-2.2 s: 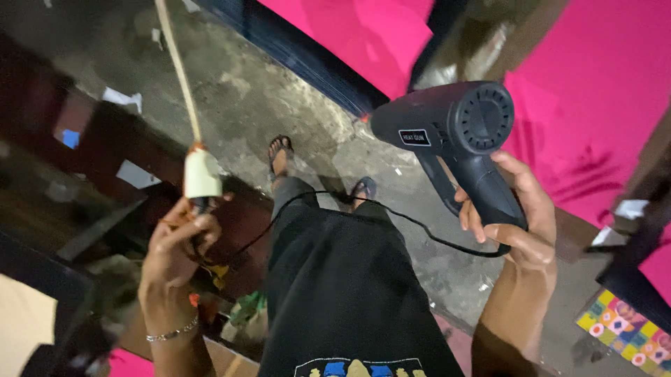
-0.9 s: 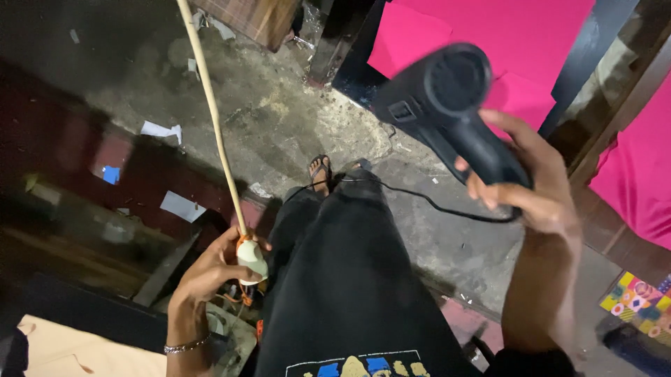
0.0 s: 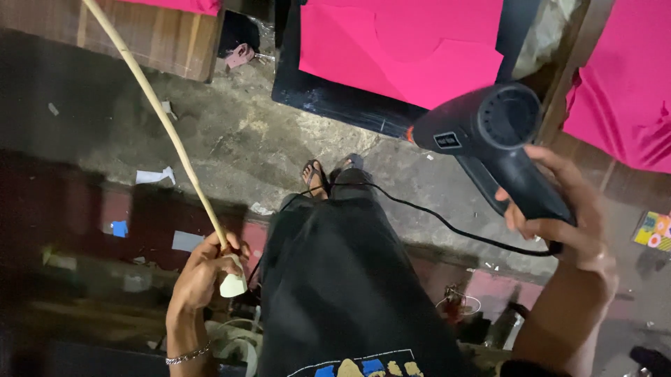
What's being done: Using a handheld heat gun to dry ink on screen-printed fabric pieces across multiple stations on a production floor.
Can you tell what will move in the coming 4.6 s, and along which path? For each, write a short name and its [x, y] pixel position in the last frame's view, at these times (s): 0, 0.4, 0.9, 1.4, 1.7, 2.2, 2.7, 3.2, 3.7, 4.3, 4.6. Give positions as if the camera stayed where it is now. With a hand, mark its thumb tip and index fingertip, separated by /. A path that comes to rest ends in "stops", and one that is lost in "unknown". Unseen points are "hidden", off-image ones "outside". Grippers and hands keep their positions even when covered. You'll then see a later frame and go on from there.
black heat gun: [488, 136] [466, 124] [492, 131] [518, 147] [526, 148] [530, 144] [548, 162] [449, 113] [293, 56] outside outside
cream extension cord with socket: [173, 136] [172, 112] [156, 94] [154, 83] [142, 94] [136, 120] [133, 127] [94, 166] [39, 159] outside outside
left hand: [237, 270]/[235, 249] [237, 254]/[242, 209] [236, 235]/[233, 225] [235, 219]/[233, 210] [218, 218]/[206, 184] [207, 194]/[207, 222] [192, 193]/[206, 201] [170, 218]/[187, 259] [104, 230]/[117, 234] outside outside
right hand: [523, 226]/[527, 152] [498, 211]/[496, 134] [525, 220]/[526, 151] [547, 237]/[554, 167] [550, 234]/[565, 170] [553, 231]/[563, 163] [575, 248]/[584, 179] [502, 197]/[482, 118] [373, 136]/[340, 55] [65, 68]/outside outside

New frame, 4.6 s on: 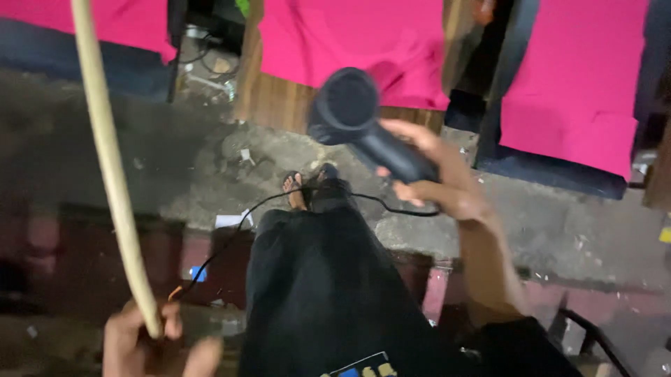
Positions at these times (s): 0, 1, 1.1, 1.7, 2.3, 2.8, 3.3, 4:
black heat gun: [354, 120] [324, 81] [342, 91] [381, 105] [412, 109] [422, 119] [439, 135] [459, 132]
cream extension cord with socket: [113, 173] [189, 194] [134, 184] [85, 131] [111, 122] [115, 106] [123, 94] [132, 87]
left hand: [208, 352]/[161, 310] [209, 369]/[205, 364] [179, 357]/[158, 329] [116, 258]/[113, 262] [145, 239]/[144, 278] [154, 229]/[152, 270] [160, 222]/[157, 258] [166, 212]/[159, 248]
right hand: [394, 191]/[382, 125] [372, 163]/[361, 92] [391, 173]/[375, 103] [423, 191]/[415, 117] [446, 195]/[445, 124] [456, 203]/[456, 136] [467, 215]/[471, 150] [485, 218]/[488, 149]

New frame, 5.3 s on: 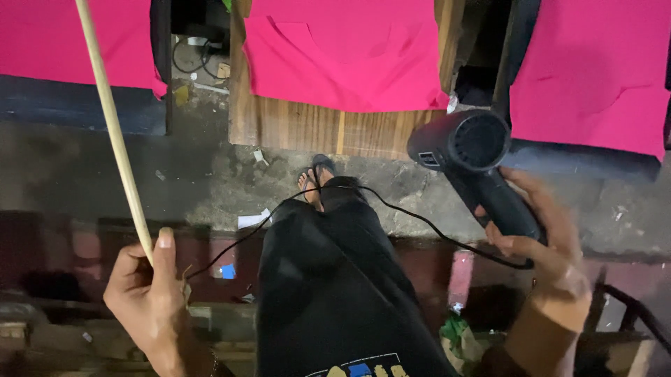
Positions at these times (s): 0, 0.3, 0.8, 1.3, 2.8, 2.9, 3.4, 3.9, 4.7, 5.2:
black heat gun: [470, 157] [389, 131] [492, 166] [188, 134] outside outside outside outside [45, 118] [54, 122]
cream extension cord with socket: [115, 134] [119, 131] [37, 134] outside outside outside outside outside outside outside
left hand: [163, 234]/[167, 263] [161, 234]/[177, 256] [86, 235]/[105, 240] outside outside outside outside outside outside outside
right hand: [497, 241]/[502, 172] [438, 204]/[426, 140] [525, 252]/[527, 180] [223, 227]/[228, 141] outside outside outside/[11, 116] outside/[37, 122] [42, 230]/[75, 145] [51, 232]/[80, 148]

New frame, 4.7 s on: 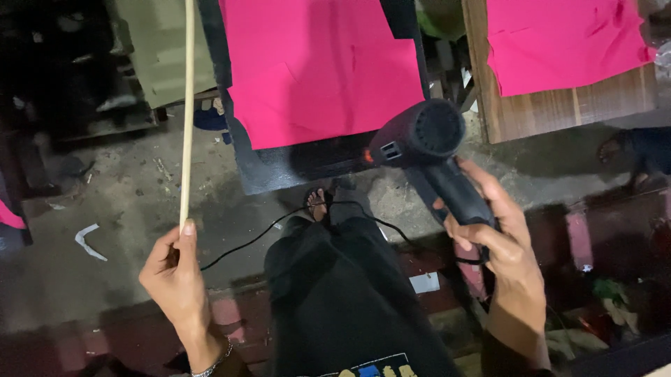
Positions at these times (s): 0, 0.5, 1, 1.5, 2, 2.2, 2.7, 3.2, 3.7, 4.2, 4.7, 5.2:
black heat gun: [428, 149] [436, 149] [446, 141] [183, 183] outside outside outside outside outside outside outside outside
cream extension cord with socket: [189, 115] [189, 125] [170, 146] outside outside outside outside outside outside outside outside outside
left hand: [189, 226]/[190, 224] [190, 232]/[193, 232] [172, 253]/[173, 253] outside outside outside outside outside outside outside outside outside
right hand: [465, 236]/[463, 161] [471, 236]/[468, 162] [477, 229]/[477, 158] [235, 266]/[217, 179] outside outside outside outside outside outside outside outside

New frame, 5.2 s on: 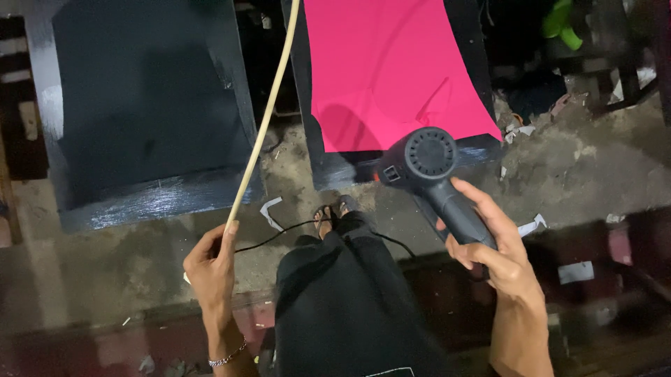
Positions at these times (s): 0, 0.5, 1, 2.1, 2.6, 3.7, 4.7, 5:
black heat gun: [425, 173] [425, 166] [440, 165] [467, 162] [482, 160] [596, 251] [550, 202] [455, 164]
cream extension cord with socket: [268, 113] [271, 114] [270, 115] [268, 99] [273, 108] [418, 82] [374, 71] [357, 86]
left hand: [235, 226]/[236, 224] [238, 224]/[239, 222] [237, 222]/[239, 223] [232, 218]/[233, 217] [236, 216]/[239, 218] [404, 138]/[400, 124] [386, 116]/[370, 115] [326, 156]/[331, 160]
right hand: [460, 250]/[451, 180] [452, 247]/[453, 178] [456, 247]/[464, 180] [476, 244]/[489, 182] [484, 242]/[501, 182] [568, 331]/[613, 288] [544, 291]/[569, 230] [477, 246]/[491, 183]

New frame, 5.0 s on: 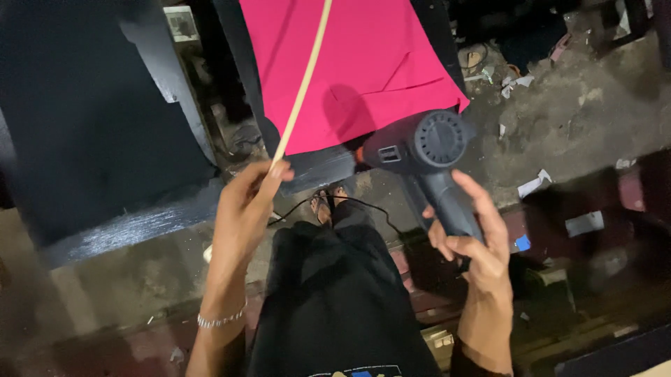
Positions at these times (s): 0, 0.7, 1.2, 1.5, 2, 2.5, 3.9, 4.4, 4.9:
black heat gun: [425, 157] [447, 154] [447, 149] [471, 139] [499, 134] [514, 130] [411, 162] [218, 211] [82, 260]
cream extension cord with socket: [304, 89] [229, 124] [244, 123] [232, 115] [240, 109] [235, 107] [194, 160] [66, 204] outside
left hand: [281, 171]/[290, 171] [219, 236]/[233, 231] [225, 237]/[237, 237] [218, 234]/[229, 227] [220, 232]/[230, 225] [217, 231]/[228, 227] [179, 279]/[187, 273] [43, 339]/[39, 330] outside
right hand: [453, 244]/[465, 174] [466, 242]/[479, 173] [463, 237]/[476, 169] [476, 228]/[496, 162] [496, 225]/[521, 161] [508, 218]/[537, 156] [445, 246]/[446, 175] [271, 283]/[252, 211] [124, 331]/[114, 258]

